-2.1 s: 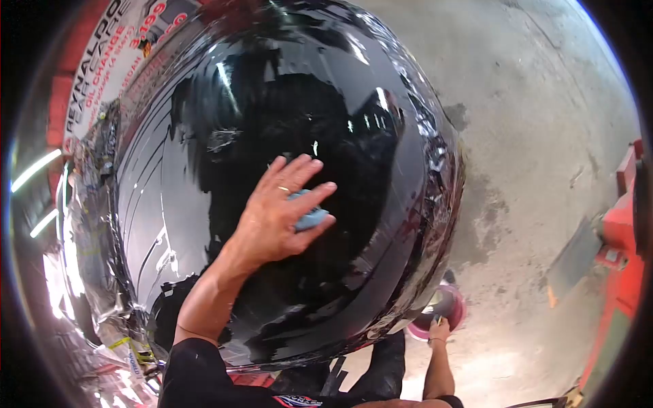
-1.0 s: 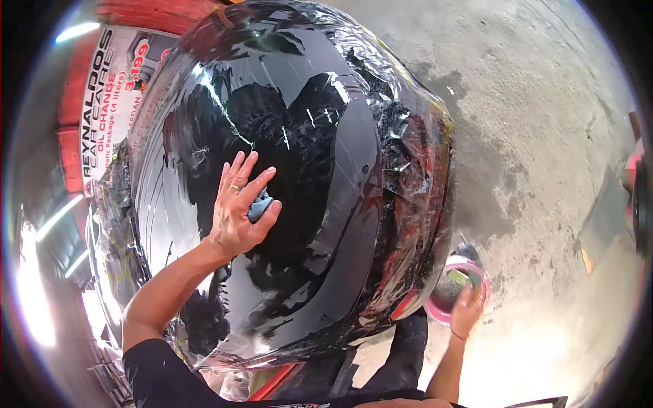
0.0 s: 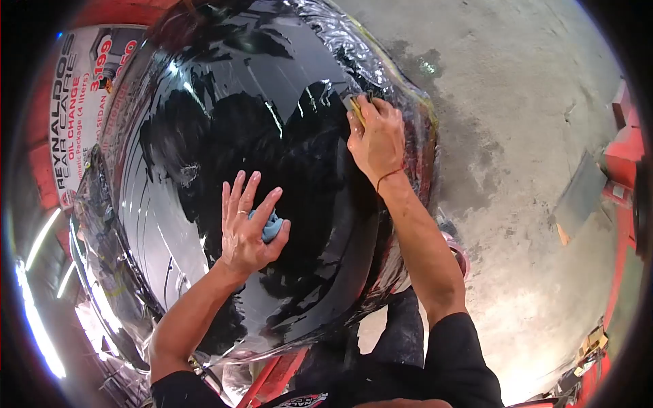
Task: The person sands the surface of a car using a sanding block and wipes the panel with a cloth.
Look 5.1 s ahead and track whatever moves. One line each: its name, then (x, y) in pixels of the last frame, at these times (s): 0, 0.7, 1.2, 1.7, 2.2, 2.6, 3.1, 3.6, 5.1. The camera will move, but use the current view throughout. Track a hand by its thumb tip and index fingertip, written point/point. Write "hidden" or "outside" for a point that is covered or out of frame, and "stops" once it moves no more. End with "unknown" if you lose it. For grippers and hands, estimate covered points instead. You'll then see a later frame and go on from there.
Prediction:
light blue cloth: (270, 227) (270, 227) (271, 225) (272, 224) (271, 224) (272, 225) (272, 224) (270, 224) (285, 128)
yellow sanding block with sandpaper: (358, 110) (359, 115) (363, 147) (343, 83) (316, 36) (312, 26) (314, 41) (375, 196) (358, 136)
left hand: (281, 224)/(278, 192) (281, 224)/(277, 190) (284, 224)/(276, 186) (282, 223)/(276, 184) (285, 225)/(276, 186) (285, 225)/(277, 188) (282, 223)/(276, 184) (284, 223)/(278, 185) (296, 126)/(290, 98)
right hand: (354, 118)/(360, 96) (358, 125)/(364, 101) (359, 156)/(360, 129) (345, 89)/(347, 81) (310, 40)/(312, 34) (307, 29)/(311, 28) (315, 51)/(316, 44) (367, 208)/(383, 178) (353, 146)/(357, 120)

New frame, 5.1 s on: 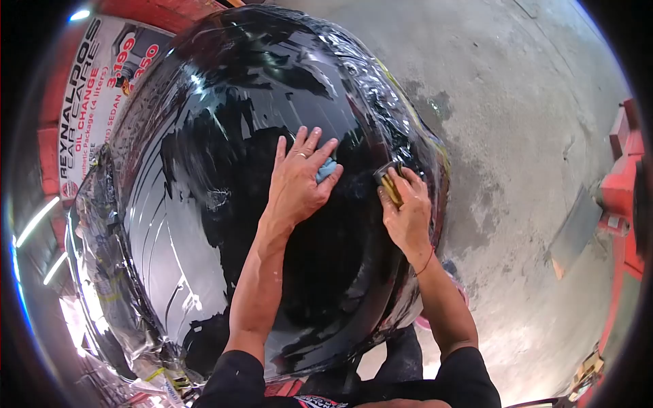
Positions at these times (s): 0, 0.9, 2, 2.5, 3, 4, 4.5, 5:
light blue cloth: (326, 169) (332, 158) (329, 163) (332, 161) (328, 156) (319, 152) (329, 154) (340, 154)
yellow sanding block with sandpaper: (390, 184) (370, 121) (363, 97) (371, 136) (387, 163) (301, 20) (375, 127) (409, 296)
left hand: (337, 169)/(333, 141) (334, 157)/(321, 126) (335, 159)/(335, 132) (336, 159)/(338, 135) (335, 161)/(335, 136) (325, 155)/(330, 136) (334, 159)/(332, 136) (340, 160)/(339, 135)
right hand: (384, 192)/(391, 169) (362, 129)/(364, 111) (362, 108)/(365, 98) (367, 144)/(367, 125) (382, 171)/(382, 148) (294, 23)/(305, 23) (366, 129)/(375, 119) (400, 295)/(409, 278)

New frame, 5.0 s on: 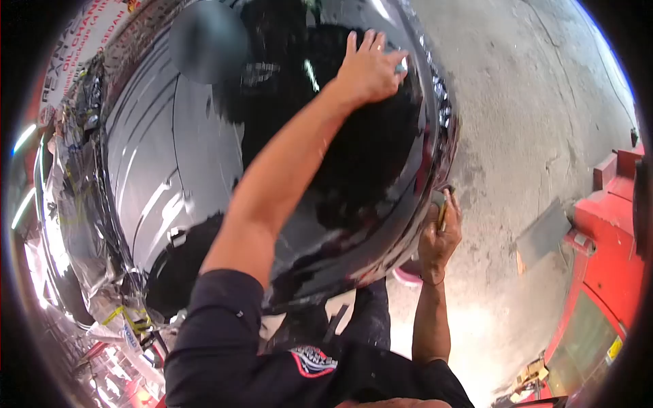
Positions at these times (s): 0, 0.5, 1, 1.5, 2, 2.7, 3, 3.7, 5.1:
light blue cloth: (401, 66) (262, 235) (239, 262) (227, 267) (310, 261) (269, 207) (268, 203) (261, 192) (193, 218)
yellow sanding block with sandpaper: (441, 209) (393, 272) (381, 313) (381, 299) (347, 261) (276, 300) (322, 271) (329, 222) (236, 266)
left hand: (401, 70)/(404, 51) (269, 232)/(276, 207) (243, 254)/(247, 236) (230, 253)/(232, 243) (334, 265)/(308, 253) (281, 217)/(275, 184) (276, 214)/(274, 183) (264, 197)/(257, 171) (202, 229)/(183, 202)
right hand: (432, 207)/(442, 191) (387, 270)/(403, 258) (375, 311)/(387, 303) (377, 297)/(390, 287) (339, 260)/(356, 250) (277, 299)/(279, 292) (314, 269)/(328, 260) (320, 232)/(331, 216) (240, 272)/(240, 262)

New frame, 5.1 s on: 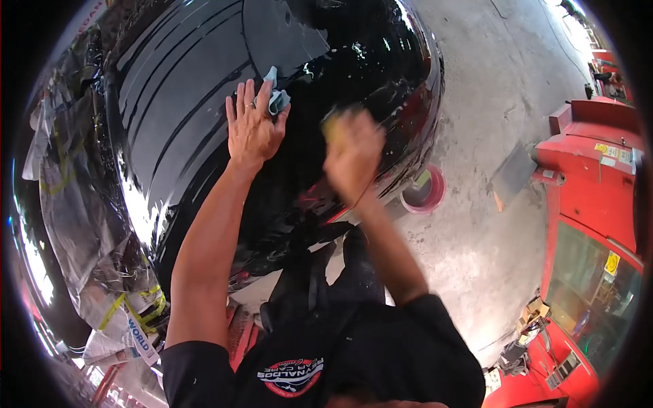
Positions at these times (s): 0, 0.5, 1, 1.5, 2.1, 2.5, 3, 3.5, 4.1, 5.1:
light blue cloth: (276, 96) (275, 97) (276, 96) (276, 95) (277, 95) (277, 96) (291, 131) (525, 378) hidden (288, 317)
yellow sanding block with sandpaper: (336, 126) (320, 150) (360, 119) (384, 82) (291, 180) (373, 222) hidden hidden hidden hidden
right hand: (338, 134)/(344, 117) (322, 157)/(326, 136) (358, 124)/(364, 107) (372, 95)/(383, 76) (299, 195)/(296, 173) (367, 232)/(373, 214) (458, 226)/(467, 226) (555, 371)/(551, 381) (547, 223)/(540, 230) (275, 308)/(273, 305)

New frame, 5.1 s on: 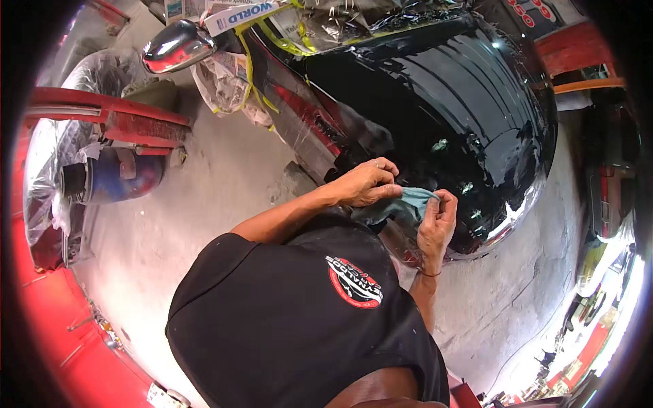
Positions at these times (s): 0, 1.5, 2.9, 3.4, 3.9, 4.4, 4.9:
light blue cloth: (408, 204) (413, 116) (437, 29) (466, 25) (477, 34) (532, 135) (541, 182)
left hand: (400, 193)/(393, 186) (308, 72)/(293, 58) (388, 103)/(374, 81) (380, 106)/(369, 84) (443, 80)/(438, 56) (435, 74)/(436, 55) (432, 70)/(431, 52)
right hand: (434, 196)/(433, 194) (391, 120)/(415, 105) (431, 31)/(436, 21) (461, 21)/(468, 18) (471, 29)/(480, 28) (530, 131)/(536, 131) (542, 180)/(544, 186)

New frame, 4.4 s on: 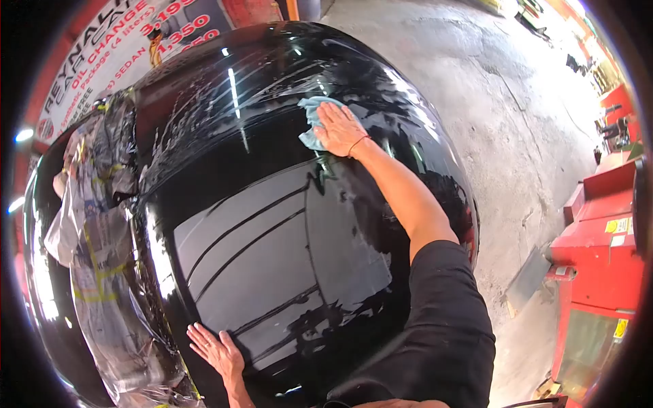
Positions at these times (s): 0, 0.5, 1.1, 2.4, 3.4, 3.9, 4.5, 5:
light blue cloth: (325, 122) (407, 99) (445, 166) (253, 204) (452, 180) (210, 299) (387, 211) (441, 236)
left hand: (219, 334)/(195, 324) (215, 336)/(193, 326) (220, 337)/(195, 325) (220, 333)/(193, 326) (265, 398)/(233, 393) (269, 396)/(230, 396) (263, 396)/(230, 396) (263, 396)/(229, 399)
right hand: (317, 130)/(320, 108) (406, 98)/(414, 91) (445, 175)/(446, 153) (260, 217)/(255, 191) (447, 192)/(449, 175) (196, 341)/(179, 313) (374, 223)/(389, 192) (427, 244)/(439, 218)

